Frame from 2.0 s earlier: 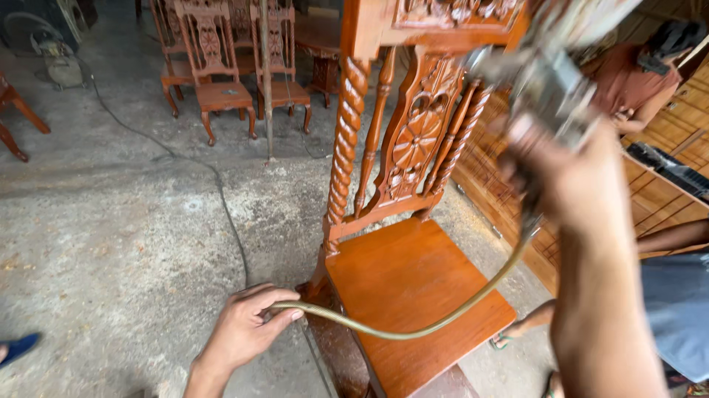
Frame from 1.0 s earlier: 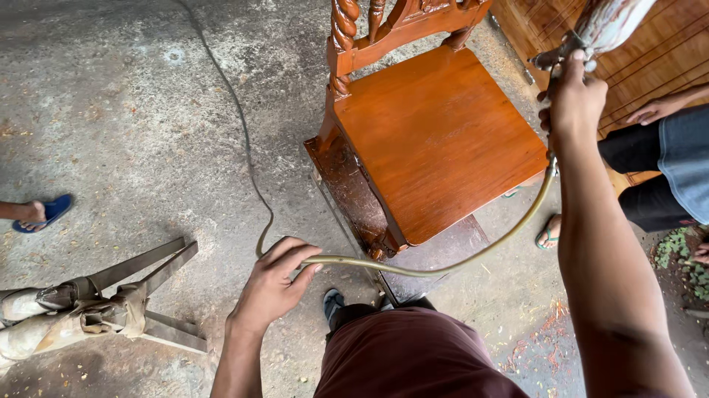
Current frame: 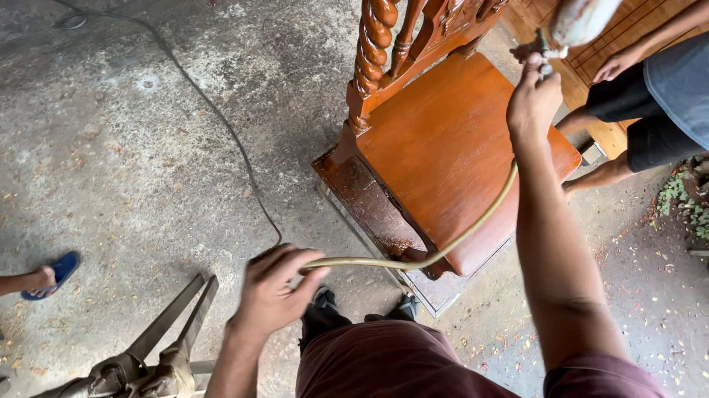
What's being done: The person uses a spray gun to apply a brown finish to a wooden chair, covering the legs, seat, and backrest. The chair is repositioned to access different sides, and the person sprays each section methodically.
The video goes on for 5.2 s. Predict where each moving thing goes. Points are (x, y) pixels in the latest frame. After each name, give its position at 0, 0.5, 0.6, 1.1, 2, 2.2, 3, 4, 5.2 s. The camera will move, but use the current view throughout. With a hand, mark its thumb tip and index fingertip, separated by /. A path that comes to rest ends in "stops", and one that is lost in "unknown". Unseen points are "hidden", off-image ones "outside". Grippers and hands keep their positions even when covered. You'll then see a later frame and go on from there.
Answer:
metal spray gun with paint cup: (559, 40) (509, 96) (517, 103) (504, 110) (567, 49) (533, 65) (487, 93) (457, 154) (527, 148)
long yellowish air hose: (399, 264) (337, 255) (346, 261) (406, 306) (451, 264) (456, 290) (456, 299) (487, 352) (508, 345)
left hand: (329, 266)/(325, 256) (214, 249)/(201, 225) (220, 242)/(208, 222) (281, 247)/(274, 225) (350, 266)/(348, 251) (348, 260)/(344, 245) (353, 285)/(348, 273) (391, 283)/(383, 272) (420, 281)/(413, 267)
right hand: (536, 54)/(534, 80) (513, 113)/(477, 121) (514, 120)/(475, 129) (502, 118)/(475, 139) (547, 67)/(531, 87) (524, 99)/(509, 121) (485, 111)/(483, 133) (474, 186)/(472, 204) (529, 178)/(525, 195)

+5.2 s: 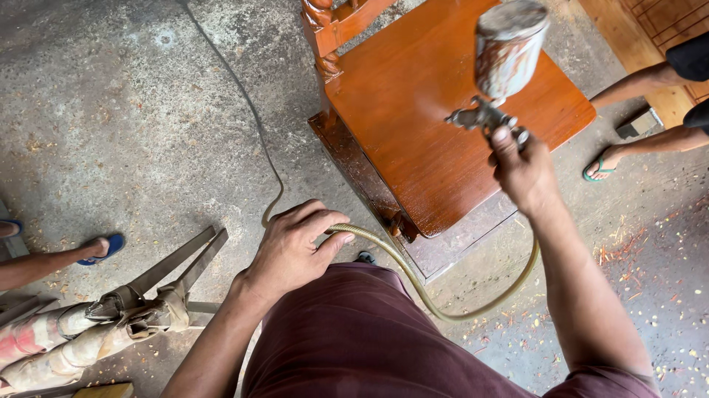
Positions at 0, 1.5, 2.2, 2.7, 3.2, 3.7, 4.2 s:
metal spray gun with paint cup: (500, 93) (480, 159) (631, 71) (523, 177) (614, 121) (619, 111) (512, 209)
long yellowish air hose: (432, 308) (455, 337) (475, 262) (460, 352) (487, 293) (493, 288) (444, 361)
left hand: (350, 238)/(346, 223) (389, 238)/(386, 222) (396, 241)/(393, 226) (407, 245)/(406, 229) (411, 243)/(409, 229) (414, 240)/(412, 228) (404, 258)/(405, 242)
right hand: (495, 129)/(496, 151) (495, 211)/(494, 219) (616, 89)/(614, 113) (530, 229)/(528, 235) (604, 144)/(599, 165) (617, 128)/(603, 154) (511, 265)/(519, 270)

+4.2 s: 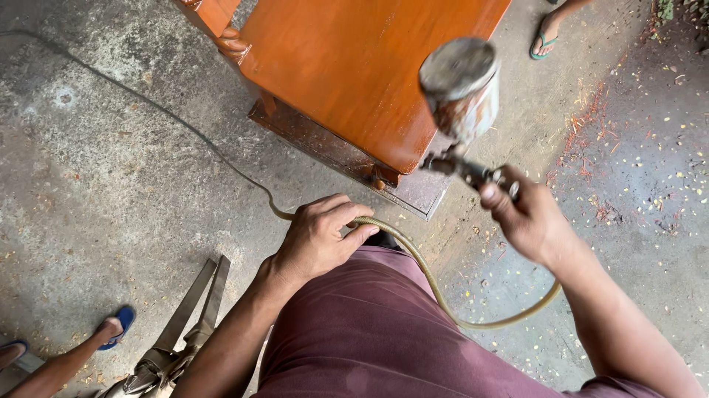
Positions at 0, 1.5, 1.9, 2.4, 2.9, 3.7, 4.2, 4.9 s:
metal spray gun with paint cup: (462, 133) (498, 137) (528, 91) outside (514, 70) outside outside (408, 10)
long yellowish air hose: (449, 312) (482, 314) (485, 284) (480, 200) (481, 272) (437, 195) (431, 233) (399, 242)
left hand: (374, 229)/(369, 213) (407, 227)/(402, 212) (405, 226)/(400, 212) (393, 215)/(386, 204) (392, 215)/(384, 201) (351, 213)/(344, 201) (334, 216)/(326, 203) (308, 223)/(300, 211)
right hand: (480, 191)/(491, 189) (518, 199)/(523, 195) (531, 139)/(537, 147) outside/(573, 19) (522, 120)/(524, 120) outside (460, 23)/(470, 51) (410, 48)/(427, 65)

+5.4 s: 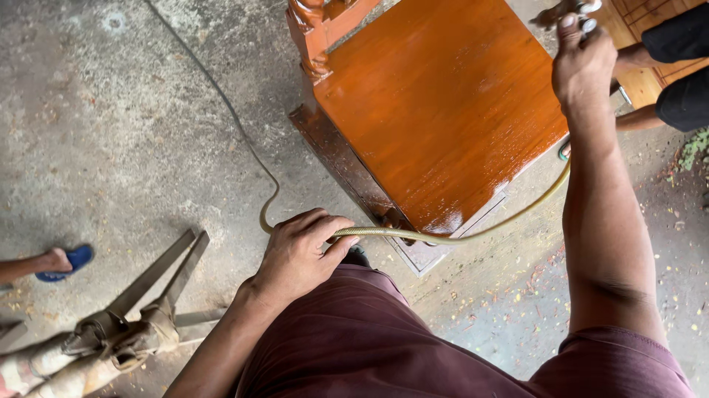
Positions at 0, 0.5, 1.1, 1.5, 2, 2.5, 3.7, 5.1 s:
metal spray gun with paint cup: (572, 11) (479, 89) (492, 42) outside (440, 52) (480, 5) (405, 290) (393, 359)
long yellowish air hose: (443, 240) (341, 285) (349, 241) (381, 174) (350, 235) (323, 210) (194, 248) (216, 254)
left hand: (356, 239)/(350, 225) (282, 208)/(284, 193) (280, 182)/(281, 166) (289, 160)/(286, 144) (278, 143)/(277, 124) (251, 136)/(249, 115) (216, 144)/(219, 133) (233, 188)/(237, 181)
right hand: (570, 19)/(568, 43) (472, 126)/(472, 152) (481, 74)/(491, 99) outside/(560, 11) (437, 99)/(453, 106) (482, 36)/(469, 72) (350, 293)/(349, 303) (366, 356)/(357, 334)

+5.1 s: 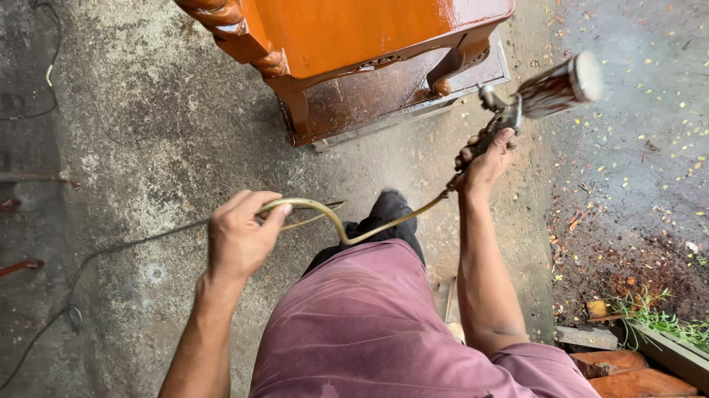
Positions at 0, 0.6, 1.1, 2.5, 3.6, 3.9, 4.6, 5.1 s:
metal spray gun with paint cup: (526, 105) (426, 129) (461, 135) (389, 141) (304, 187) (302, 120) (299, 101) (283, 142)
long yellowish air hose: (347, 241) (396, 220) (385, 210) (355, 310) (200, 296) (167, 253) (130, 204) (126, 166)
left hand: (286, 204)/(281, 199) (373, 222)/(375, 213) (361, 216)/(361, 211) (273, 264)/(270, 251) (179, 278)/(177, 269) (133, 251)/(132, 240) (109, 192)/(112, 180) (116, 142)/(134, 123)
right hand: (511, 135)/(485, 141) (421, 161)/(438, 153) (441, 150)/(468, 142) (392, 163)/(379, 178) (293, 222)/(306, 225) (278, 158)/(288, 160) (267, 135)/(279, 139) (244, 156)/(262, 156)

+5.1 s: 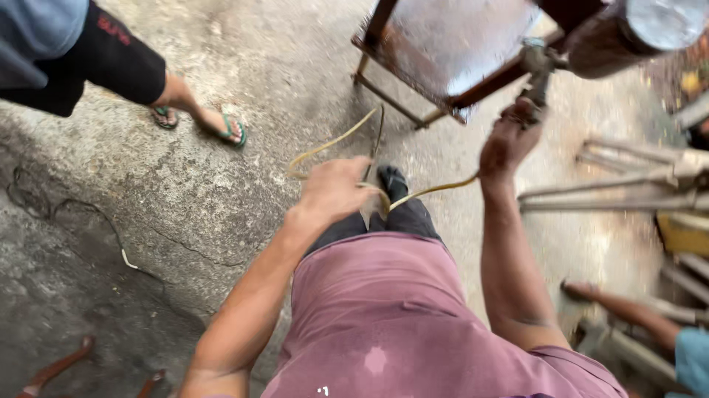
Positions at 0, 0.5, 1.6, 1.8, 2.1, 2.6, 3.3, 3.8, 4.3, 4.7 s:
metal spray gun with paint cup: (582, 53) (458, 71) (504, 37) (497, 14) outside outside outside (475, 78) (478, 21) (581, 93)
long yellowish air hose: (399, 202) (350, 196) (458, 123) (444, 129) (446, 121) (467, 45) (418, 173) (394, 182) (358, 132) (356, 128)
left hand: (375, 189)/(367, 163) (318, 176)/(318, 157) (446, 56)/(444, 6) (426, 71)/(413, 59) (398, 99)/(380, 81) (401, 98)/(387, 84) (360, 195)/(346, 180) (366, 171)/(361, 156) (326, 95)/(321, 84) (315, 61)/(311, 45)
right hand: (527, 104)/(520, 99) (427, 100)/(448, 107) (489, 79)/(496, 70) (487, 72)/(493, 69) outside outside outside (479, 138)/(478, 120) (434, 89)/(448, 69) (517, 127)/(510, 129)

